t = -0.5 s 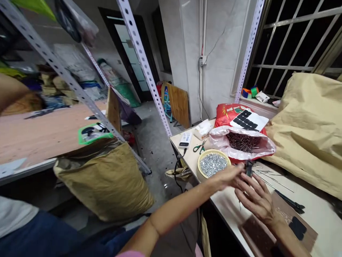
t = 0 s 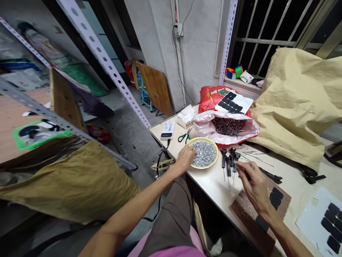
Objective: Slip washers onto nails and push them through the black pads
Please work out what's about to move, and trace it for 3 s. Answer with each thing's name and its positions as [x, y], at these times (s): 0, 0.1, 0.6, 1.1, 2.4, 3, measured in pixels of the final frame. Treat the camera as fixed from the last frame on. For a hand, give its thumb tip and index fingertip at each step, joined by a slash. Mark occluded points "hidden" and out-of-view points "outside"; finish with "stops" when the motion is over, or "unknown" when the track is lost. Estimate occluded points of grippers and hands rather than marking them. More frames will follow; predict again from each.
metal nail with black plastic head: [238, 166] [235, 165] [228, 165] [209, 155] [222, 161] [225, 160]
left hand: [195, 156]/[196, 158] [196, 155]/[196, 158] [194, 152]/[195, 156] [207, 149]/[203, 151] [222, 157]/[216, 159] [217, 154]/[217, 156]
right hand: [239, 168]/[233, 164] [237, 169]/[230, 165] [227, 165]/[222, 164] [210, 159]/[203, 153] [223, 163]/[221, 163] [229, 161]/[224, 158]

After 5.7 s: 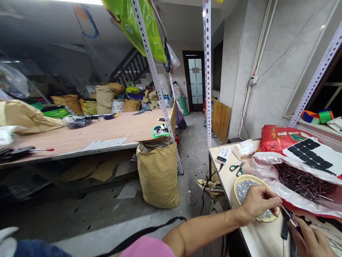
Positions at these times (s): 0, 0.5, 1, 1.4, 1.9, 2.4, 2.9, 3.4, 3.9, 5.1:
metal nail with black plastic head: hidden hidden [288, 215] [319, 254] hidden outside outside outside outside hidden
left hand: [290, 201]/[280, 204] [287, 201]/[278, 204] [289, 201]/[277, 204] [312, 237]/[300, 234] outside outside unknown

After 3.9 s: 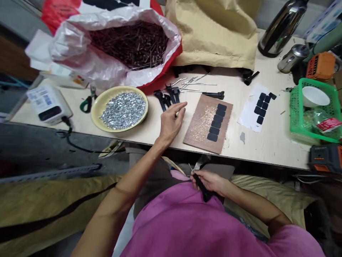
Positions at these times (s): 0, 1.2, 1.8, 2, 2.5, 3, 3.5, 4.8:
metal nail with black plastic head: [161, 101] [161, 101] [143, 97] [137, 101] [135, 100] [138, 99] [149, 99] [137, 94]
left hand: [184, 108]/[188, 105] [127, 107]/[132, 106] [116, 95]/[118, 100] [101, 89]/[112, 95] [93, 86]/[109, 93] [99, 85]/[111, 94] [110, 86]/[124, 94] [125, 91]/[114, 89]
right hand: [189, 169]/[191, 176] [166, 110]/[168, 113] [133, 94]/[127, 96] [132, 103]/[117, 101] [135, 102]/[119, 98] [138, 102]/[128, 99] [143, 97]/[142, 99] [130, 91]/[129, 90]

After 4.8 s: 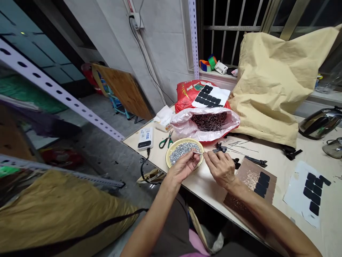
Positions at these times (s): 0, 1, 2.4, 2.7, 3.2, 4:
metal nail with black plastic head: [205, 156] [205, 150] hidden [209, 143] [210, 153] [218, 157]
left hand: [196, 150]/[193, 150] [193, 143]/[198, 149] [189, 136]/[195, 141] [190, 134]/[195, 140] [204, 145]/[202, 150] [213, 149]/[210, 154]
right hand: [205, 157]/[203, 154] [210, 155]/[207, 148] unknown

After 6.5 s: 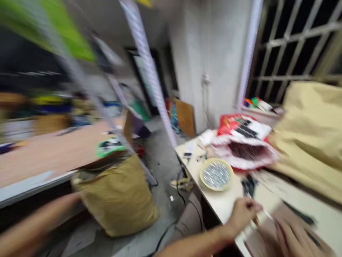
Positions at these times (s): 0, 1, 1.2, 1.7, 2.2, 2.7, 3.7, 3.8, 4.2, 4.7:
metal nail with black plastic head: [270, 217] outside outside hidden hidden hidden hidden hidden hidden hidden
metal nail with black plastic head: hidden [243, 195] [243, 195] [243, 195] [243, 195] [246, 186] [221, 176] [222, 175] [229, 176] [233, 181]
right hand: [269, 213]/[263, 203] outside outside outside [247, 213]/[238, 208] [244, 187]/[235, 184] [225, 182]/[218, 171] [226, 183]/[219, 171] [231, 182]/[226, 172] [236, 186]/[231, 180]

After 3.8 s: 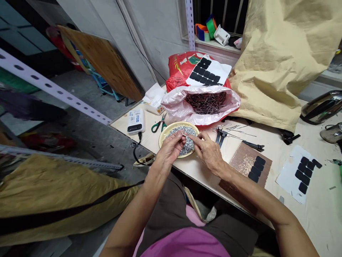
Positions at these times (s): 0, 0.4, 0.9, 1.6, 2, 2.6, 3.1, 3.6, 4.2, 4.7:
metal nail with black plastic head: [190, 137] [197, 135] [202, 139] [212, 143] [212, 149] [213, 146] [211, 144] [211, 143] [210, 143] [209, 141]
left hand: [184, 132]/[182, 132] [192, 128]/[188, 130] [197, 135]/[193, 135] [204, 139]/[199, 138] [211, 146]/[206, 144] [206, 140]/[202, 140] stops
right hand: [195, 144]/[185, 134] [200, 142]/[193, 132] [207, 144]/[200, 139] [219, 146]/[212, 142] [214, 149]/[211, 154] [219, 149]/[212, 145] [212, 145]/[213, 145] [212, 144]/[212, 145] [210, 143]/[213, 147] [209, 144]/[209, 144]

